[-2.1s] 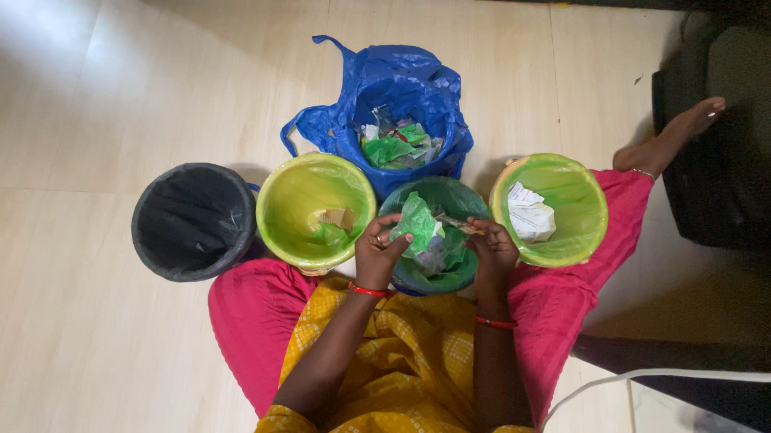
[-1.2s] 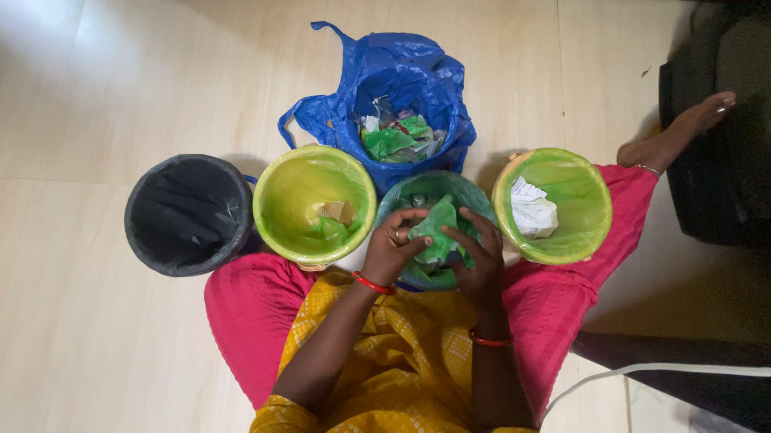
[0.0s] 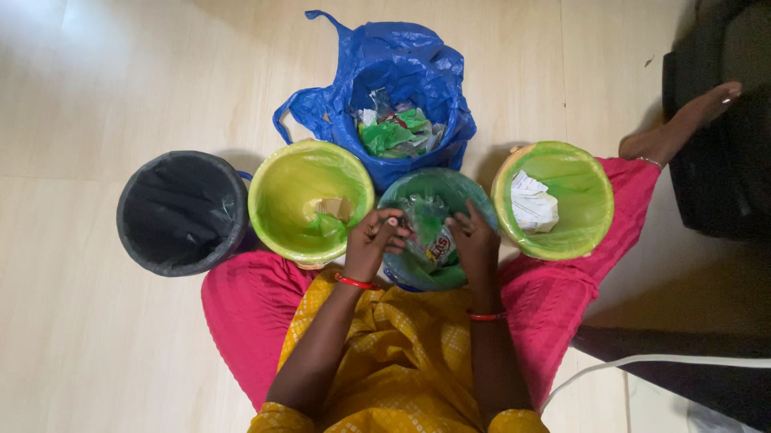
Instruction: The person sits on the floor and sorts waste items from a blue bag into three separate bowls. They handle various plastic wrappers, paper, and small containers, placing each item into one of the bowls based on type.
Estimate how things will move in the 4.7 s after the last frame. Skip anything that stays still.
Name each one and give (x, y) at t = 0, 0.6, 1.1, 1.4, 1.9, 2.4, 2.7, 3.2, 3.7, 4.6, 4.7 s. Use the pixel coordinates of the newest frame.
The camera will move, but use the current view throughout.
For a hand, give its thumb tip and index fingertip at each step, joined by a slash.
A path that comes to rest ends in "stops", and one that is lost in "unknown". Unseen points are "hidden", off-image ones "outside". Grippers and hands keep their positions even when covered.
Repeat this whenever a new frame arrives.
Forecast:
plain white paper scrap: hidden hidden hidden hidden (410, 120) (431, 104) (430, 138) (438, 242) (431, 253) (431, 131) (428, 155)
left hand: (392, 220)/(399, 214) (377, 161)/(376, 151) (395, 110)/(399, 108) (411, 111)/(413, 112) (418, 113)/(416, 117) (409, 118)/(407, 117) (410, 156)/(409, 146) (406, 244)/(418, 243) (400, 244)/(403, 237) (386, 229)/(391, 224) (381, 224)/(386, 219)
right hand: (449, 220)/(467, 201) (457, 226)/(457, 217) (459, 231)/(457, 222) (460, 230)/(458, 221) (466, 227)/(464, 215) (468, 231)/(467, 217) (466, 236)/(464, 222) (443, 256)/(443, 246) (440, 243)/(441, 239) (471, 162)/(460, 146) (462, 186)/(460, 172)

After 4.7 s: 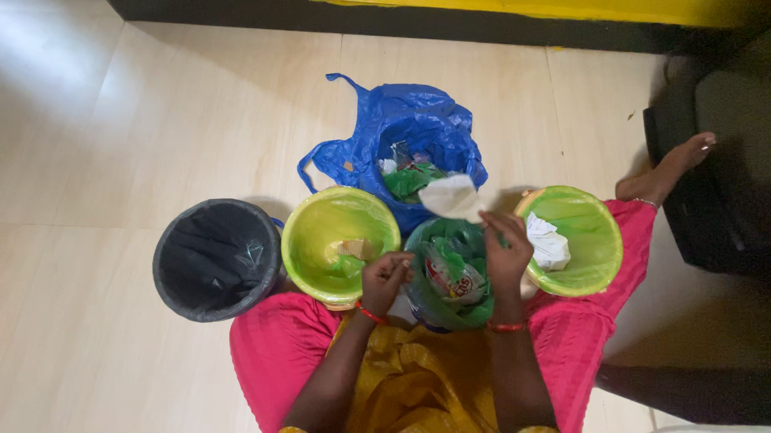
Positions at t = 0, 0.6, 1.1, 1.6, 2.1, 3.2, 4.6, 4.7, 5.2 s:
plain white paper scrap: (452, 197) (436, 241) (419, 255) (391, 234) (370, 232) (356, 249) stops
large green plastic scrap: (405, 183) (405, 183) (405, 183) (405, 183) (405, 183) (408, 185) (456, 256) (450, 250) (467, 278)
left hand: (407, 262)/(411, 257) (402, 257)/(400, 237) (388, 254)/(392, 246) (367, 249)/(364, 237) (345, 241)/(342, 234) (339, 239)/(321, 221) (453, 271)/(443, 238) (447, 261)/(440, 237) (453, 287)/(448, 256)
right hand: (484, 225)/(483, 212) (463, 249)/(462, 244) (449, 254)/(448, 245) (442, 243)/(438, 236) (464, 214)/(462, 209) (432, 190)/(418, 186) (496, 279)/(487, 252) (496, 282)/(492, 253) (488, 291)/(487, 270)

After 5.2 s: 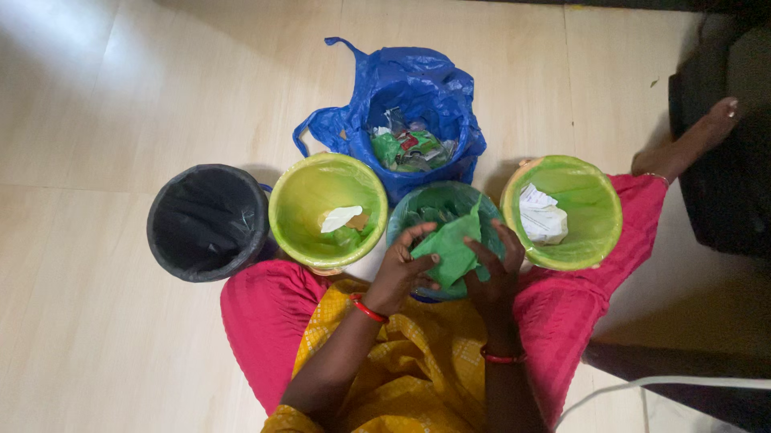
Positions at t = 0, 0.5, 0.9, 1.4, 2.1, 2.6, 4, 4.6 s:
large green plastic scrap: (449, 249) (450, 243) (459, 220) stops
white packaging piece with black print: hidden hidden hidden (428, 144) (413, 136) (457, 242) (457, 236) (455, 249)
left hand: (434, 258)/(433, 226) (408, 209)/(406, 193) (415, 137)/(417, 129) (427, 153)/(439, 144) (396, 125)/(399, 103) (408, 231)/(410, 222) (423, 245)/(431, 238) (427, 240)/(425, 235)
right hand: (471, 263)/(469, 241) (465, 253)/(468, 252) (464, 245)/(471, 225) (492, 242)/(497, 230) (493, 240)/(495, 232) (479, 252)/(512, 232) (483, 257)/(484, 233) (479, 249)/(485, 236)

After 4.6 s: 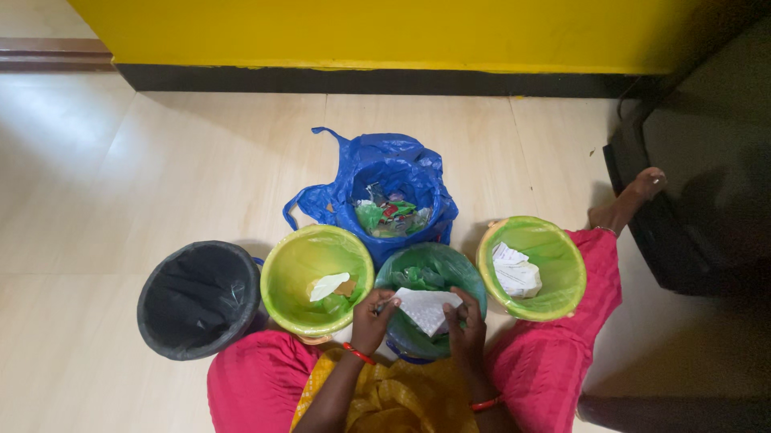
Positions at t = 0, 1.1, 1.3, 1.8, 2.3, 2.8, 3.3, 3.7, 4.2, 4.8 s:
white packaging piece with black print: (426, 308) (423, 298) (414, 300) (415, 294) (426, 315) (419, 313) stops
clear wrapper with blue edge: (376, 194) (376, 194) (376, 194) (376, 194) (376, 194) (377, 196) (379, 198) (387, 214) (419, 299) (406, 316)
left hand: (398, 301)/(396, 297) (397, 305)/(398, 300) (391, 300)/(394, 297) (386, 295)/(392, 293) (371, 259)/(376, 253) (383, 205)/(385, 196) (377, 192)/(381, 186) (360, 228)/(372, 199) (395, 327)/(408, 314) (399, 322)/(392, 308)
right hand: (448, 307)/(453, 293) (443, 304)/(443, 296) (441, 304)/(442, 295) (446, 312)/(438, 295) (450, 310)/(453, 319) (447, 313)/(448, 302) (446, 314)/(443, 307) (455, 315)/(453, 311) (438, 309)/(454, 273) (429, 315)/(438, 294)

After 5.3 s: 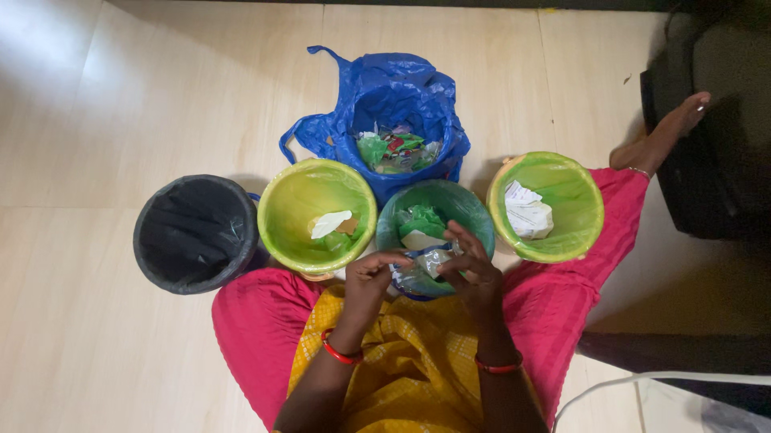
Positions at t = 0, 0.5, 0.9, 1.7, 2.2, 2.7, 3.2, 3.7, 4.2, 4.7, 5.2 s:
clear wrapper with blue edge: (422, 267) (427, 253) (465, 224) (441, 227) stops
handwritten paper scrap: hidden hidden hidden hidden (380, 146) (416, 157) (445, 233) (439, 220) (440, 221) (436, 229) (490, 224)
left hand: (392, 272)/(407, 258) (416, 265)/(409, 232) (389, 243)/(385, 220) (381, 127)/(389, 120) (397, 134)/(386, 139) (398, 146)/(412, 150) (428, 235)/(438, 221) (416, 229)/(424, 210) (420, 228)/(423, 219) (418, 228)/(419, 217) (413, 228)/(415, 224)
right hand: (441, 272)/(443, 269) (453, 257)/(456, 245) (472, 250)/(477, 236) (463, 254)/(452, 240) (466, 258)/(451, 238) (467, 250)/(460, 240) (457, 257)/(462, 238) (455, 241)/(451, 230) (462, 236)/(457, 227) (456, 238)/(458, 228) (517, 234)/(513, 229)

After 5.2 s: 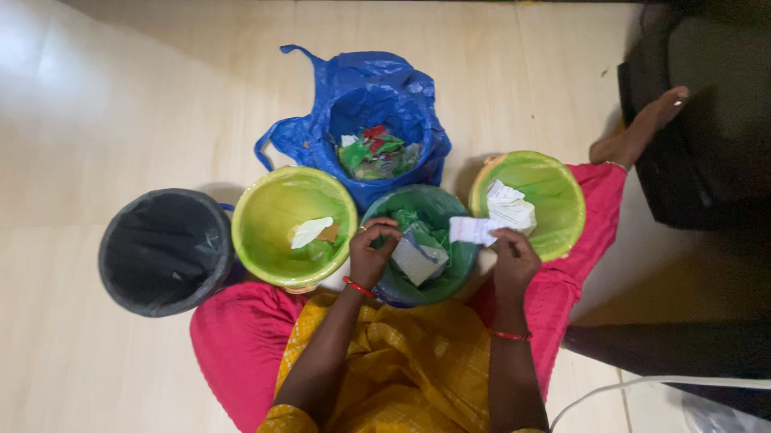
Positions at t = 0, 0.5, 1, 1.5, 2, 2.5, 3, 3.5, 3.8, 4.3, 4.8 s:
handwritten paper scrap: (475, 230) (503, 219) stops
pink and white wrapper: hidden hidden hidden hidden (379, 136) (376, 124) (413, 196) (423, 233) (421, 235) stops
left hand: (396, 239)/(398, 235) (397, 235)/(396, 226) (381, 197)/(382, 186) (374, 123)/(366, 125) (378, 125)/(364, 115) (367, 113)/(358, 95) (378, 222)/(375, 211) (396, 244)/(388, 239) (393, 244)/(378, 224) (389, 242)/(375, 219) (390, 243)/(369, 218)
right hand: (501, 240)/(498, 235) (516, 229)/(526, 217) (415, 260)/(413, 252) (418, 258)/(416, 251) (419, 257)/(416, 250) (420, 257)/(418, 250) (436, 249)/(451, 229) (447, 240)/(447, 228) (440, 244)/(448, 229) (438, 252)/(439, 244) (446, 249)/(436, 237)

